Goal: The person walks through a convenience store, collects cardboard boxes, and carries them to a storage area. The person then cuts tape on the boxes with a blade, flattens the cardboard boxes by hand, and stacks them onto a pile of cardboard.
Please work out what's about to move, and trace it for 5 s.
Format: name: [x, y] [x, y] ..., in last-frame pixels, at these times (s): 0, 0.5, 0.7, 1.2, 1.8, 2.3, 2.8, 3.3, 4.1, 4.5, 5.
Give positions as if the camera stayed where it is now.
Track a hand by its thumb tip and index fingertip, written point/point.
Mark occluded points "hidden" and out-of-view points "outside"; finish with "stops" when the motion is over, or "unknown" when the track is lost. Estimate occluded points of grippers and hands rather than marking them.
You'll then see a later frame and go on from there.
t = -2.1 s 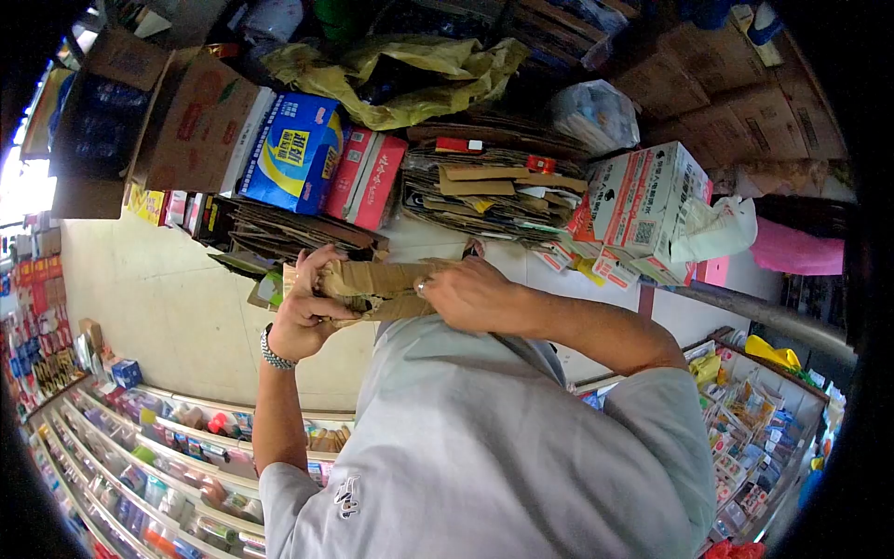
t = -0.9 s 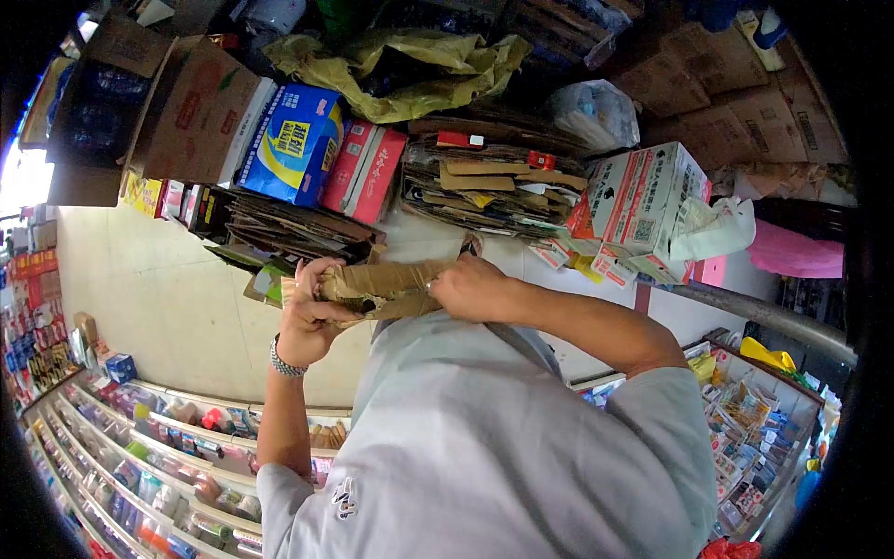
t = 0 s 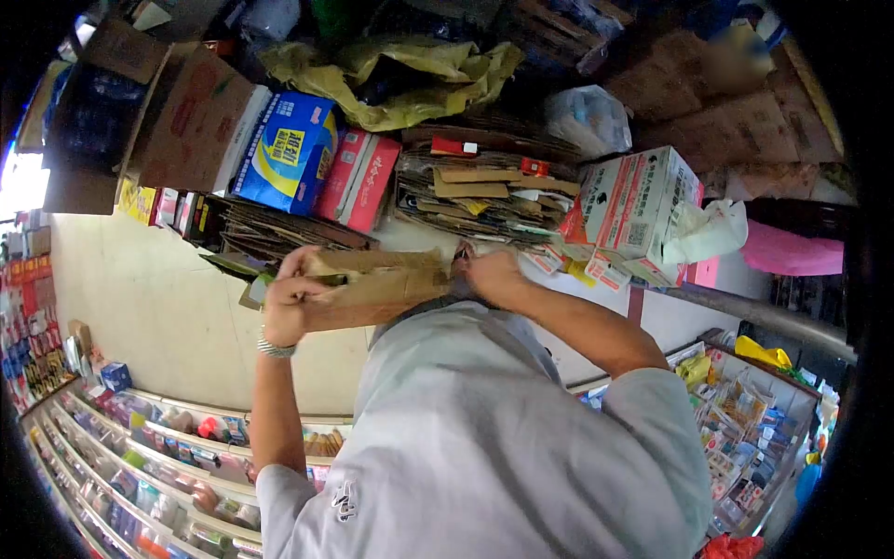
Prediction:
brown cardboard box with red print: [374, 286] [374, 273] [365, 284] [358, 286] [354, 301] [365, 283] [341, 273] [340, 259] [352, 251] [324, 251] [369, 280]
small yellow utility knife: hidden [459, 245] [453, 266] [435, 269] [413, 273] [391, 219] [403, 231] [412, 240] [409, 235] [407, 233] [406, 268]
left hand: [329, 303]/[334, 292] [320, 312]/[311, 290] [313, 323]/[305, 298] [312, 317]/[279, 240] [325, 338]/[312, 258] [344, 316]/[317, 239] [343, 291]/[296, 236] [328, 298]/[296, 266] [340, 302]/[310, 275] [361, 297]/[329, 257] [387, 307]/[334, 254]
right hand: [484, 279]/[487, 279] [441, 269]/[428, 227] [442, 288]/[425, 255] [424, 268]/[399, 242] [401, 285]/[380, 269] [355, 249]/[354, 215] [388, 277]/[390, 264] [400, 252]/[390, 230] [427, 254]/[416, 241] [383, 261]/[388, 248] [387, 288]/[387, 278]

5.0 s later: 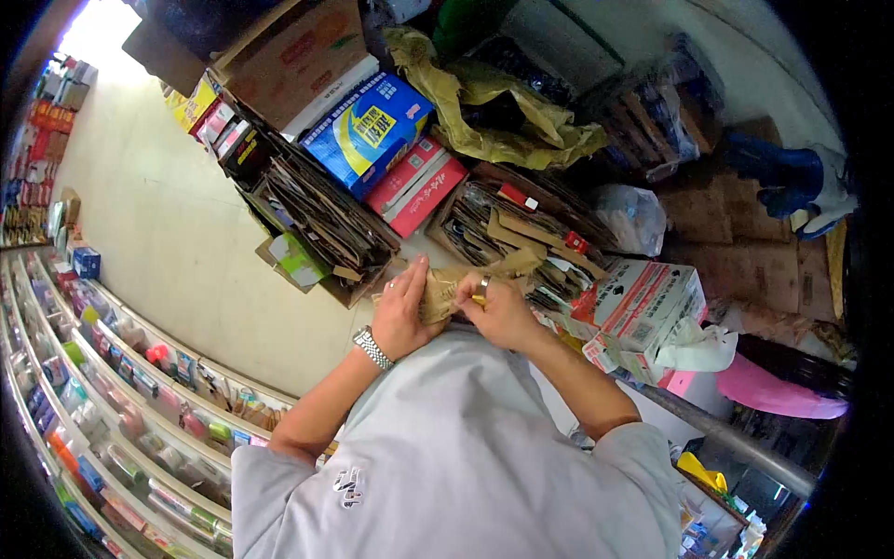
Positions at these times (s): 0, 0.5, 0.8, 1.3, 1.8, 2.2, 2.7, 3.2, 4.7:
brown cardboard box with red print: [444, 291] [424, 243] [421, 236] [419, 237] [435, 260] [442, 293] [429, 280] [436, 287] [407, 315]
small yellow utility knife: [489, 295] [478, 326] [467, 304] [457, 283] [517, 247] [510, 256] [501, 268] [513, 281] [519, 370]
left hand: [444, 320]/[423, 254] [437, 288]/[413, 231] [447, 280]/[422, 227] [445, 282]/[428, 242] [435, 290]/[427, 237] [433, 321]/[447, 262] [425, 309]/[440, 247] [398, 304]/[412, 254] [392, 353]/[398, 357]
right hand: [458, 304]/[465, 296] [469, 292]/[449, 299] [471, 277]/[447, 291] [462, 265]/[447, 276] [490, 256]/[491, 239] [501, 299]/[486, 269] [477, 278]/[480, 276] [496, 306]/[477, 261] [510, 380]/[499, 384]

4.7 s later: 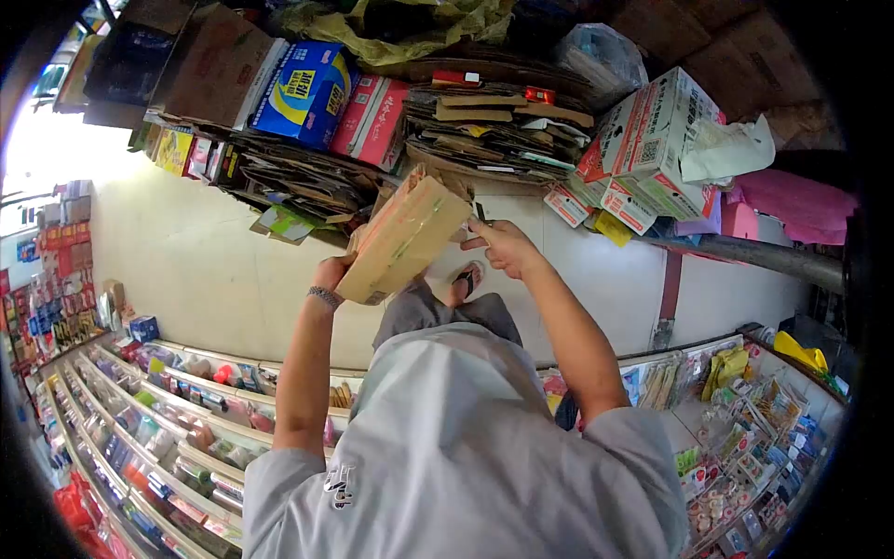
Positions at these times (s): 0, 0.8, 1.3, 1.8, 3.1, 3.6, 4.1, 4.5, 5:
small yellow utility knife: [481, 215] [525, 292] [503, 282] [483, 292] hidden hidden [379, 284] [387, 283] [392, 278]
small cardboard scrap: hidden [455, 227] [455, 227] [455, 227] [455, 227] [455, 227] [455, 227] [452, 224] [435, 219]
left hand: [352, 250]/[364, 254] [374, 305]/[358, 296] [344, 322]/[337, 310] [314, 272]/[315, 265] [354, 256]/[360, 242] [341, 302]/[344, 298] [378, 289]/[380, 288] [384, 282]/[388, 285] [392, 277]/[395, 279]
right hand: [467, 225]/[470, 244] [514, 295]/[512, 302] [490, 286]/[491, 288] [468, 289]/[470, 293] [420, 309]/[424, 309] [358, 306]/[361, 307] [380, 279]/[375, 281] [446, 233]/[461, 229] [442, 220]/[446, 217]

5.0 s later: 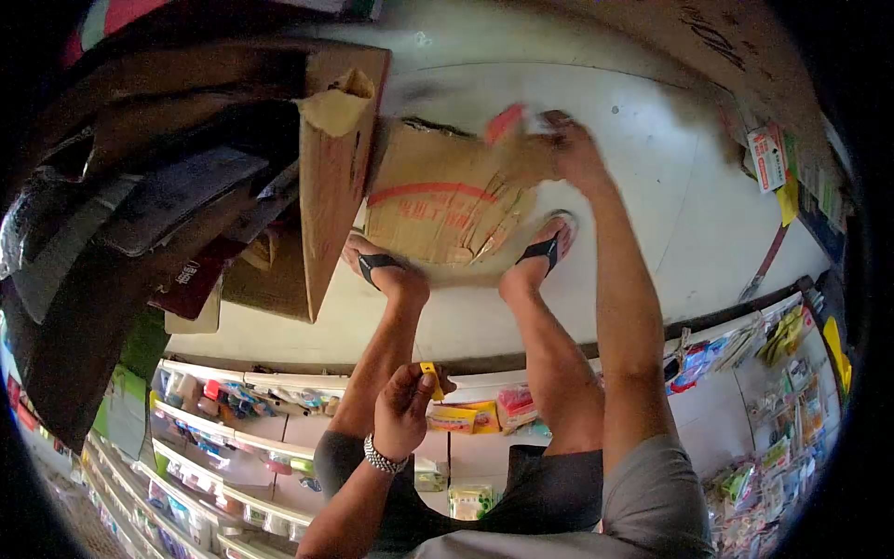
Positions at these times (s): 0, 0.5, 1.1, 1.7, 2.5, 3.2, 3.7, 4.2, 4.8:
brown cardboard box with red print: [444, 193] [452, 245] hidden hidden hidden hidden hidden hidden hidden
small cardboard scrap: [517, 140] [502, 243] hidden hidden hidden hidden hidden hidden hidden
right hand: [532, 139]/[535, 125] [483, 248]/[485, 219] unknown

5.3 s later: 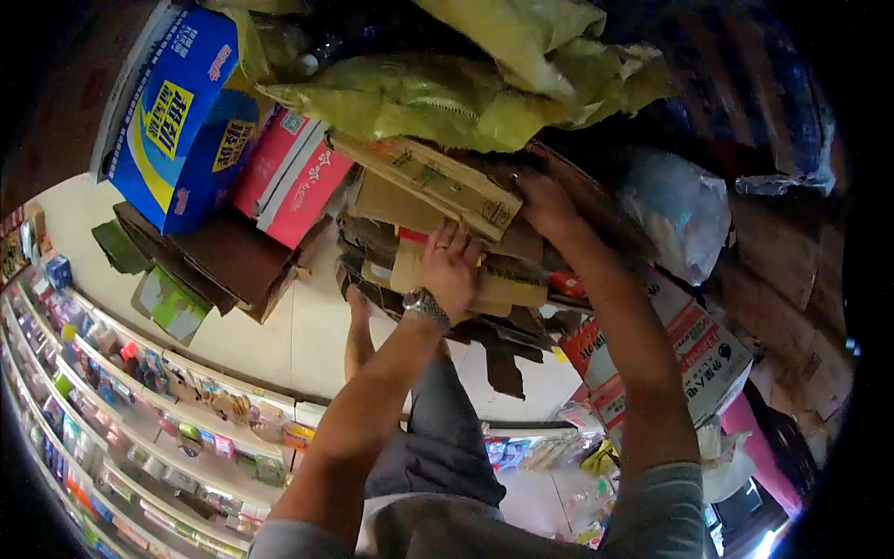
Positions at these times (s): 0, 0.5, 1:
brown cardboard box with red print: [436, 182] [547, 202] [237, 345]
small yellow utility knife: hidden [458, 274] [219, 385]
left hand: [475, 261]/[476, 227] [448, 281]/[446, 239] [220, 382]/[218, 367]
right hand: [515, 201]/[509, 174] [576, 319]/[572, 288] [274, 420]/[278, 402]

